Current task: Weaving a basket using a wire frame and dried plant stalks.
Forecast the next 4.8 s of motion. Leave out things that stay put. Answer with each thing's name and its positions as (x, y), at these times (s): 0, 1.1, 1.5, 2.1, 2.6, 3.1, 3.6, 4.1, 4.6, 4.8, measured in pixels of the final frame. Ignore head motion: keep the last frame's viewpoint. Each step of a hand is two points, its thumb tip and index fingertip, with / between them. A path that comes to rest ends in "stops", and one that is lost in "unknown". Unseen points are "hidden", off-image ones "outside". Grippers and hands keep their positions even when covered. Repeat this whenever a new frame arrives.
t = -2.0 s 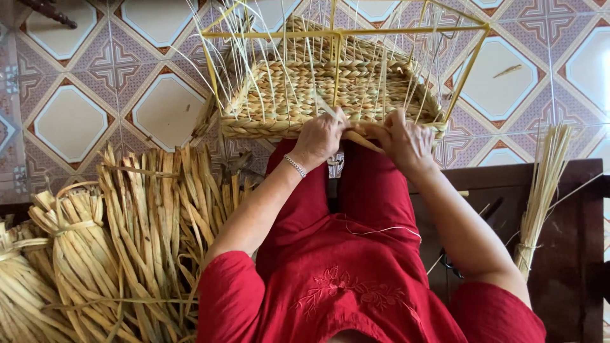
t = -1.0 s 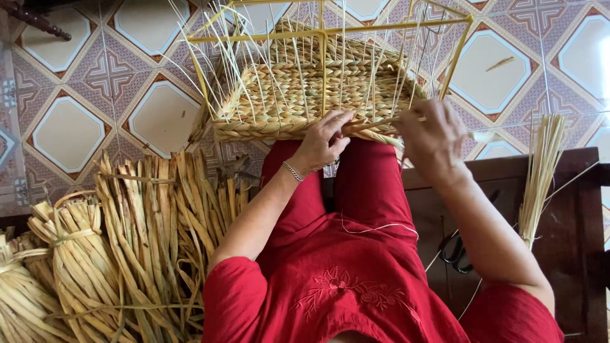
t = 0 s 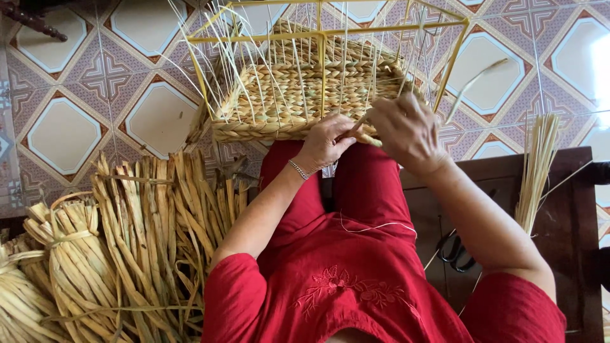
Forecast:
dried weaving stalk: (419, 105) (372, 127) (379, 130) (382, 143) (393, 142) (420, 137) (388, 127) (412, 137) (424, 143) (394, 136)
left hand: (356, 141)/(357, 126) (348, 132)/(346, 126) (348, 128)/(344, 123) (353, 116)/(349, 112) (347, 111)/(352, 102) (354, 142)/(364, 119) (364, 134)/(359, 127) (355, 124)/(350, 122) (356, 113)/(357, 107) (361, 121)/(363, 116)
right hand: (381, 113)/(378, 114) (373, 128)/(382, 117) (353, 126)/(374, 123) (363, 135)/(377, 139) (390, 139)/(406, 136) (388, 130)/(392, 130) (395, 124)/(404, 133) (372, 125)/(392, 124) (384, 142)/(388, 133) (392, 141)/(397, 137)

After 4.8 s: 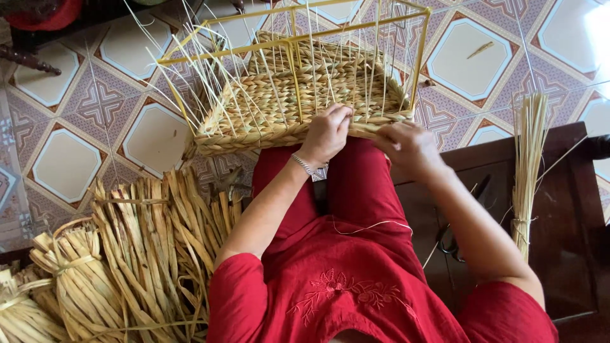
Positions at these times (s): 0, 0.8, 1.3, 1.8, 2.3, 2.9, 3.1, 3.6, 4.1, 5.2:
woven basket with yellow wire frame: (300, 89) (302, 86) (292, 89) (290, 80) (299, 84) (287, 88) (287, 88) (295, 79) (287, 79) (285, 85)
dried weaving stalk: (381, 131) (375, 119) (375, 120) (381, 118) (384, 116) (385, 122) (385, 122) (385, 122) hidden hidden
long dried plant stalk: hidden hidden hidden hidden (222, 258) (231, 224) (255, 197) (356, 133) (420, 139) (415, 134)
left hand: (349, 119)/(350, 114) (354, 120)/(353, 114) (345, 114)/(340, 112) (344, 108)/(338, 87) (221, 190)/(221, 193) (258, 183)/(254, 179) (307, 184)/(301, 176) (335, 126)/(332, 112) (331, 126)/(333, 123) (340, 114)/(346, 107)
right hand: (380, 137)/(385, 133) (376, 118)/(390, 110) (387, 116)/(408, 117) (401, 118)/(411, 123) (407, 116)/(417, 121) (346, 156)/(343, 153) (318, 180)/(314, 168) (559, 109)/(549, 101) (348, 124)/(354, 119) (375, 135)/(384, 126)

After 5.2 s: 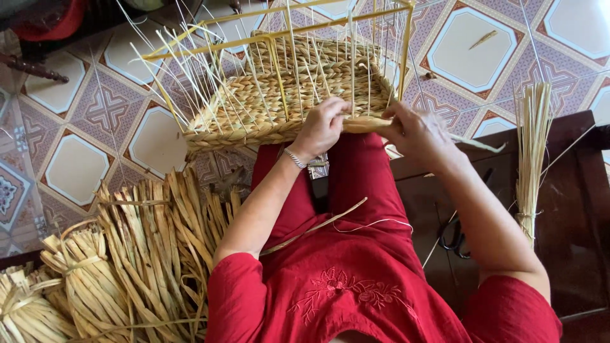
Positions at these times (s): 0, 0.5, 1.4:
long dried plant stalk: (419, 131) (448, 103) (430, 126)
left hand: (343, 112)/(348, 105) (369, 132)/(351, 125) (359, 105)/(349, 82)
right hand: (378, 133)/(388, 123) (385, 105)/(396, 106) (386, 125)/(400, 117)

